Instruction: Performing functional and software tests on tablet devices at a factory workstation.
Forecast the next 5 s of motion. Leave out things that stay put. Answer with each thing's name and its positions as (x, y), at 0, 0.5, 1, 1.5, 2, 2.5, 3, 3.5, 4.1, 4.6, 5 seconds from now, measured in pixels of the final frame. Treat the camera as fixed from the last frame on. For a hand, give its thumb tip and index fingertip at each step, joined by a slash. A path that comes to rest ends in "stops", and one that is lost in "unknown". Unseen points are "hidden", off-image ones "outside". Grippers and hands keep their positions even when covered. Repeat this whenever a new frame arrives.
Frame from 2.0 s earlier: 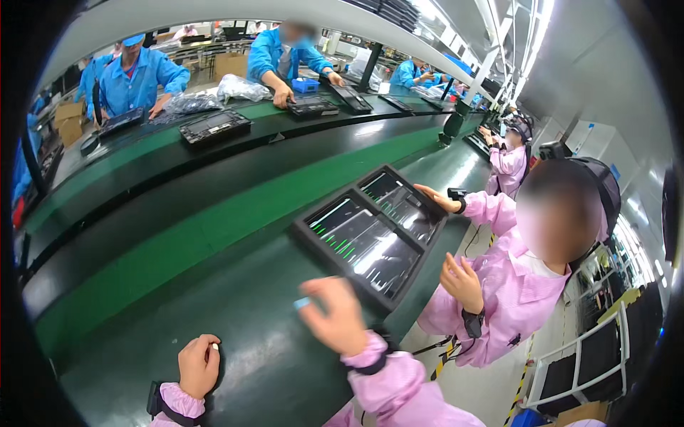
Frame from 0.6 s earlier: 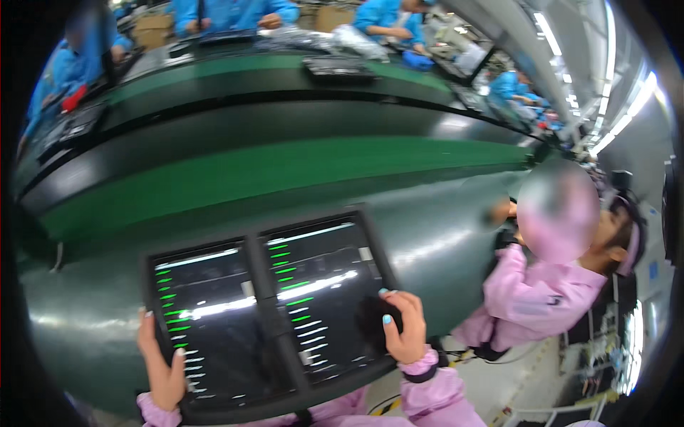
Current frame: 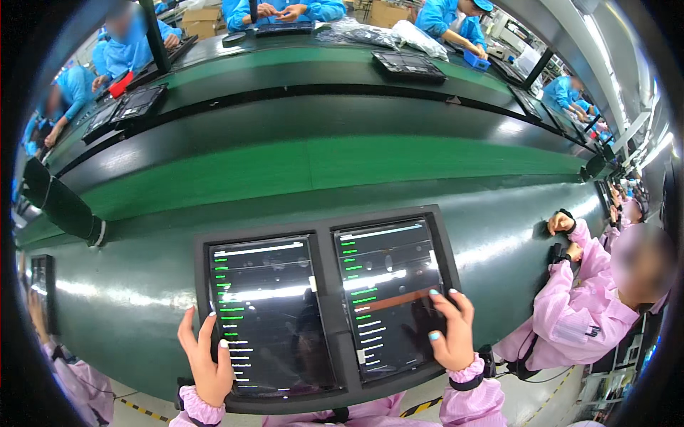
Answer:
black tablet: (389, 298) (395, 298) (391, 300) (389, 301) (405, 296) (428, 309) (417, 301) (417, 297) (409, 293) (412, 302) (412, 308)
black tablet: (271, 317) (273, 318) (270, 317) (272, 312) (281, 305) (276, 329) stops
left hand: (219, 348)/(210, 318) (234, 357)/(234, 327) (239, 350)/(237, 320) (319, 351)/(327, 336) (336, 347)/(337, 338) (331, 352)/(321, 345) (313, 345)/(304, 334) (325, 338)/(314, 327) (336, 361)/(320, 351) (336, 345)/(326, 332) (338, 313)/(340, 301)
right hand: (429, 332)/(437, 307) (445, 322)/(450, 300) (443, 314)/(450, 298) (420, 305)/(440, 292) (458, 287)/(452, 286) (438, 290)/(429, 283) (435, 289)/(423, 283) (439, 287)/(425, 276) (454, 281)/(432, 280) (463, 284)/(444, 286) (465, 303)/(448, 302)

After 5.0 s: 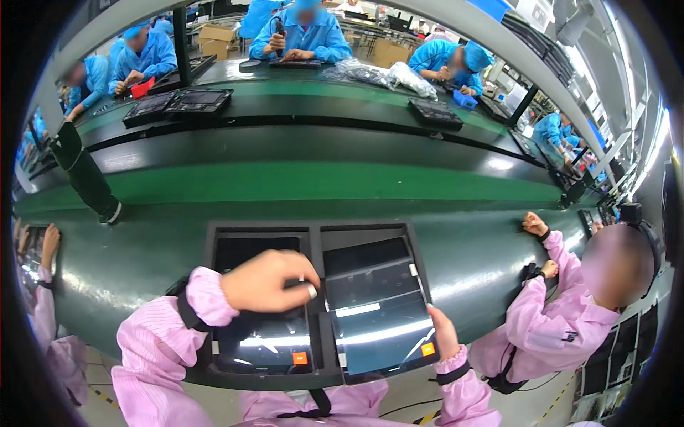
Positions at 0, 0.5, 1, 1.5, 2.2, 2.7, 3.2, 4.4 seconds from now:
black tablet: (379, 307) (372, 307) (359, 309) stops
left hand: (310, 292)/(313, 285) (258, 249)/(253, 242) (217, 339)/(222, 317) (229, 267)/(231, 246) (248, 251)/(249, 248) (263, 249)/(262, 246) (279, 253)/(281, 249) (265, 249)/(262, 250)
right hand: (430, 307)/(415, 307) (425, 307)/(413, 307) (383, 331)/(373, 316) (391, 260)/(383, 250) (343, 246)/(338, 244) (377, 239)/(372, 241) stops

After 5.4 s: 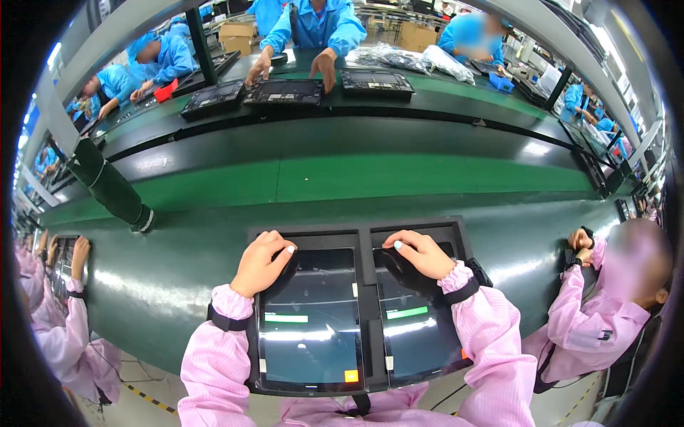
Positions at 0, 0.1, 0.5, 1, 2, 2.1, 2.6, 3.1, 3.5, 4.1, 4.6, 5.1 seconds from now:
left hand: (291, 249)/(291, 249) (290, 250)/(290, 249) (302, 241)/(294, 246) (331, 249)/(327, 247) (279, 371)/(269, 337) (278, 375)/(266, 341) (289, 383)/(262, 341) (257, 373)/(254, 375) (259, 373)/(271, 376) (260, 374)/(262, 377) (283, 378)/(271, 350) (298, 385)/(291, 360)
right hand: (395, 245)/(388, 242) (394, 245)/(387, 243) (420, 233)/(414, 237) (430, 227)/(422, 237) (458, 343)/(464, 323) (454, 351)/(464, 329) (401, 377)/(412, 343) (403, 374)/(415, 342) (366, 384)/(359, 381) (364, 375)/(356, 377) (415, 372)/(429, 347) (401, 382)/(414, 352)

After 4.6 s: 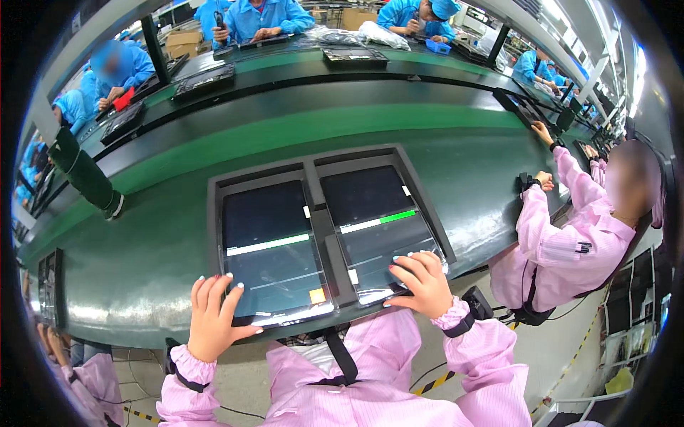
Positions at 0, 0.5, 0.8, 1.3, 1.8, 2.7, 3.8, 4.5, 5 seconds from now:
black foam tray: (326, 239) (326, 239) (326, 239) (326, 239) (326, 239) (326, 239) (330, 233) (313, 229) (313, 220)
black tablet: (383, 233) (383, 233) (383, 233) (383, 233) (383, 233) (383, 233) (378, 227) (375, 231) (370, 219)
black tablet: (274, 253) (274, 253) (274, 253) (274, 253) (274, 253) (274, 253) (273, 257) (261, 225) (272, 208)
left hand: (257, 326)/(238, 290) (273, 332)/(259, 300) (277, 336)/(262, 306) (307, 335)/(295, 309) (316, 344)/(296, 313) (299, 351)/(273, 318) (225, 278)/(201, 241) (219, 282)/(199, 250) (318, 307)/(324, 281)
right hand: (389, 300)/(394, 266) (377, 311)/(380, 273) (378, 310)/(383, 280) (406, 299)/(410, 267) (407, 305)/(410, 272) (411, 304)/(416, 264) (454, 204)/(445, 194) (441, 207)/(439, 202) (450, 208)/(446, 204)

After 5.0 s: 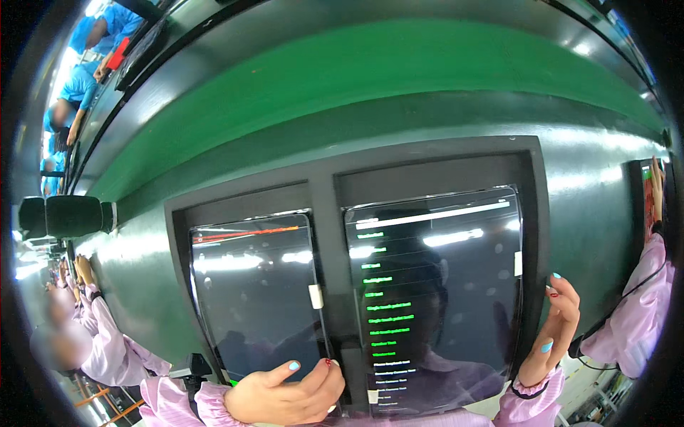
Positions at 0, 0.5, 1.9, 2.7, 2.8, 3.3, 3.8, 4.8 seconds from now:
black foam tray: (340, 288) (324, 279) (342, 265) (299, 279) (297, 267) (276, 275) (339, 273) (353, 268)
black tablet: (435, 302) (427, 297) (427, 292) (403, 298) (405, 292) (394, 305) (420, 289) (425, 296)
black tablet: (260, 302) (256, 306) (267, 288) (239, 305) (241, 296) (220, 300) (263, 290) (283, 278)
left hand: (327, 404)/(341, 378) (291, 404)/(288, 370) (193, 328)/(178, 294) (183, 332)/(173, 300) (178, 328)/(165, 298) (168, 337)/(161, 309) (213, 340)/(189, 301) (240, 347)/(206, 302)
right hand: (549, 342)/(554, 296) (487, 347)/(520, 310) (446, 373)/(443, 363) (490, 321)/(506, 291) (495, 326)/(505, 298) (481, 337)/(497, 306) (500, 305)/(521, 272) (413, 387)/(402, 388)

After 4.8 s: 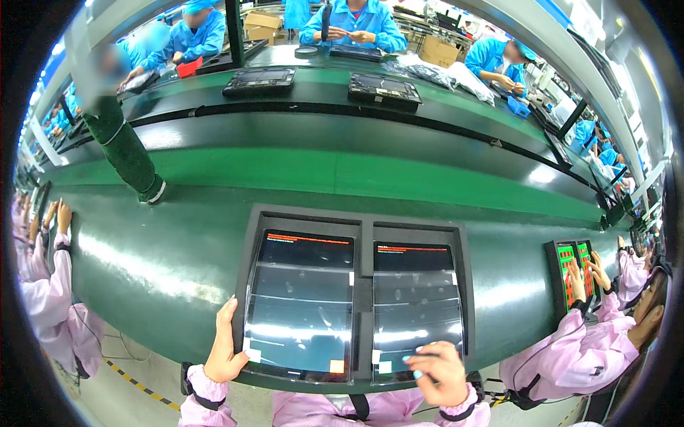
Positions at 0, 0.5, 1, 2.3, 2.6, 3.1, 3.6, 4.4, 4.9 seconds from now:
black foam tray: (363, 299) (364, 298) (366, 297) (358, 300) (358, 300) (358, 300) (358, 300) (365, 300) (160, 288)
black tablet: (418, 310) (419, 309) (419, 308) (414, 310) (414, 310) (414, 310) (414, 310) (417, 307) (192, 296)
black tablet: (300, 305) (300, 304) (306, 304) (302, 304) (302, 304) (302, 304) (302, 304) (301, 303) (125, 286)
left hand: (250, 354)/(232, 302) (251, 353)/(233, 301) (248, 338)/(231, 292) (312, 258)/(318, 230) (343, 247)/(338, 239) (341, 247)/(340, 236) (350, 245)/(340, 236) (257, 319)/(230, 278) (92, 327)/(86, 318)
right hand: (420, 371)/(414, 369) (404, 382)/(394, 378) (446, 367)/(442, 362) (480, 319)/(478, 305) (434, 255)/(434, 244) (436, 251)/(434, 242) (436, 250)/(432, 242) (474, 287)/(472, 294) (247, 301)/(250, 295)

